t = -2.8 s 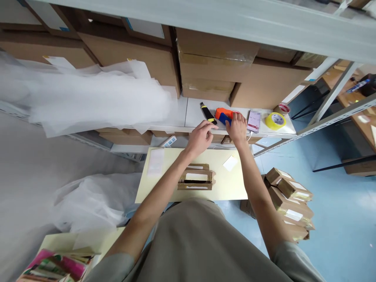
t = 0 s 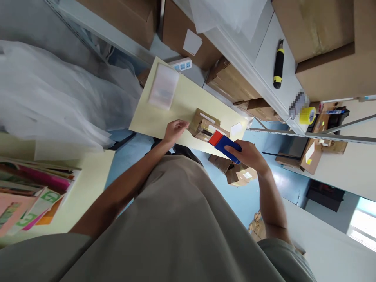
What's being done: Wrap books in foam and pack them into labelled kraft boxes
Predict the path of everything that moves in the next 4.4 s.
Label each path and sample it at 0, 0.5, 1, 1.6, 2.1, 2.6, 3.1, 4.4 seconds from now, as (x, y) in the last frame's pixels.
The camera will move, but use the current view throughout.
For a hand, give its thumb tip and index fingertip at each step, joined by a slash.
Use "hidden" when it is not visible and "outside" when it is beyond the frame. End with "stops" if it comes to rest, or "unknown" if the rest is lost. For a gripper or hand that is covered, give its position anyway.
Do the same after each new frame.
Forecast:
orange and blue tape dispenser: (224, 146) (216, 140) (217, 138) (216, 139) (227, 141) (220, 138) (217, 137) (229, 141)
small kraft box with white labels: (207, 128) (207, 128) (209, 127) (212, 128) (214, 130) (214, 128) (216, 130) (217, 132)
left hand: (189, 122)/(186, 125) (192, 124)/(191, 125) (197, 123)/(195, 122) (208, 136)/(213, 128) (205, 137)/(210, 128) (207, 133)/(208, 127) (206, 126)/(200, 125) (206, 125)/(202, 124)
right hand: (224, 146)/(232, 153) (215, 139)/(222, 143) (215, 136)/(224, 139) (217, 138)/(225, 141) (228, 138)/(233, 142) (224, 137)/(227, 138) (225, 136)/(227, 136) (238, 142)/(239, 144)

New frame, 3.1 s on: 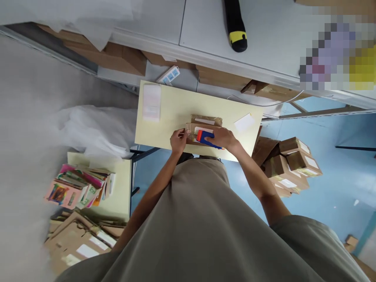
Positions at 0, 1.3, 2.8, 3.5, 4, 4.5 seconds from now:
orange and blue tape dispenser: (209, 139) (233, 141) hidden (278, 66) (275, 42) (279, 40)
small kraft box with white labels: (204, 131) (206, 133) (208, 134) (214, 148) (214, 148) (209, 139)
left hand: (188, 130)/(185, 129) (188, 128)/(187, 128) (189, 129)/(188, 128) (272, 97)/(283, 77) (219, 113)/(223, 102) (193, 135)/(191, 137)
right hand: (206, 138)/(213, 137) (235, 143)/(241, 143) unknown

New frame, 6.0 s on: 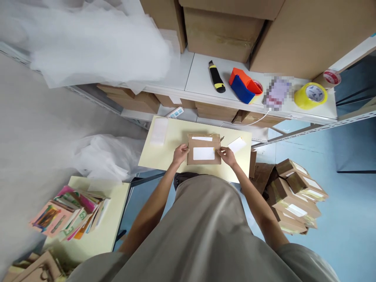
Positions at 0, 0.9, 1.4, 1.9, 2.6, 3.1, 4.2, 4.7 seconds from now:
small kraft box with white labels: (204, 149) (206, 148) (203, 149) (202, 150) (204, 149) (211, 153) stops
book wrapped in white foam: (159, 132) (159, 132) (159, 132) (159, 132) (159, 132) (159, 132) (159, 145) (180, 145)
left hand: (190, 148)/(188, 145) (194, 152)/(184, 143) (179, 151)/(174, 145) (191, 154)/(190, 152) (192, 159)/(193, 156) (157, 139)/(160, 137) (154, 143)/(159, 144) (178, 147)/(180, 147)
right hand: (217, 150)/(218, 151) (221, 151)/(222, 154) (225, 152)/(228, 149) (220, 151)/(216, 141) (218, 147)/(218, 137) (172, 136)/(174, 133) (161, 149)/(163, 145) (186, 151)/(187, 148)

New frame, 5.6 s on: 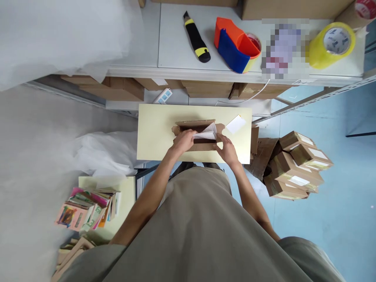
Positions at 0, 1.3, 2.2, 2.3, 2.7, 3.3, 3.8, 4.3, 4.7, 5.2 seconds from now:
orange and blue tape dispenser: (236, 46) (236, 46) (236, 46) (236, 46) (236, 46) (236, 46) (236, 46) (236, 46) (234, 41) (200, 107)
book wrapped in white foam: (205, 133) (195, 134) hidden hidden hidden hidden hidden hidden hidden hidden
left hand: (194, 138)/(198, 135) (191, 146)/(185, 131) (178, 135)/(180, 131) (178, 134)/(180, 131) (178, 133)/(180, 131) (178, 134)/(180, 131) (178, 134)/(180, 131) (186, 119)/(190, 114) (198, 82)/(206, 78) (185, 125)/(187, 122)
right hand: (215, 145)/(215, 134) (206, 146)/(207, 133) (206, 140)/(206, 137) (207, 139)/(206, 138) (207, 137)/(208, 137) (208, 137)/(209, 137) (209, 138)/(209, 135) (219, 101)/(216, 93) (226, 50)/(230, 48) (193, 123)/(199, 116)

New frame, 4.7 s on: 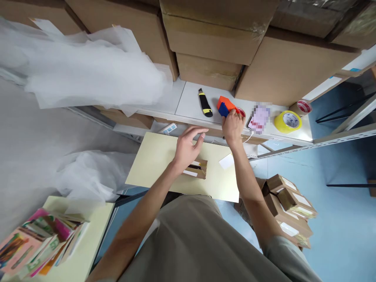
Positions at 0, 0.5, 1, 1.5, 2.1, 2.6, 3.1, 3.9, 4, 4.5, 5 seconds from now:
orange and blue tape dispenser: (229, 110) (203, 149) (175, 169) (168, 180) (182, 184) (170, 163) (170, 167) (182, 172) (188, 172) (202, 171) (200, 173)
left hand: (204, 134)/(209, 132) (189, 160)/(191, 158) (148, 161)/(160, 160) (152, 164)/(158, 167) (159, 163)/(163, 166) (174, 161)/(175, 164) (179, 168)/(177, 164) (181, 173)/(183, 164) (181, 174)/(183, 164) (180, 175)/(183, 165) (181, 168)/(178, 169)
right hand: (224, 114)/(227, 113) (195, 160)/(200, 154) (164, 177)/(173, 172) (158, 186)/(171, 184) (171, 182)/(184, 189) (156, 162)/(171, 168) (155, 166)/(172, 170) (168, 171)/(182, 173) (175, 172)/(188, 174) (192, 172)/(203, 170) (196, 171)/(203, 169)

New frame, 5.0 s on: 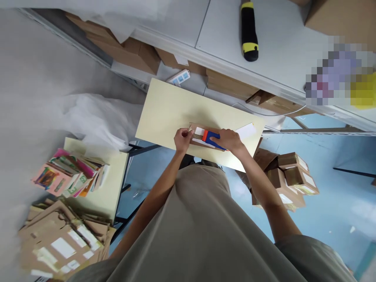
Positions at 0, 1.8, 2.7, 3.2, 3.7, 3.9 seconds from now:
orange and blue tape dispenser: (214, 139) (234, 145) (294, 58) (290, 49) stops
small kraft box with white labels: (206, 137) (212, 139) (214, 141) (214, 141) (211, 138) (210, 138)
left hand: (193, 130)/(189, 130) (196, 130)/(193, 130) (298, 89)/(313, 71) (208, 109)/(209, 103) (198, 135)/(196, 136) (198, 135)/(194, 138)
right hand: (211, 138)/(219, 137) (235, 148)/(238, 149) (285, 85)/(290, 74) (275, 100)/(283, 85) (226, 145)/(228, 142) (225, 144)/(227, 142)

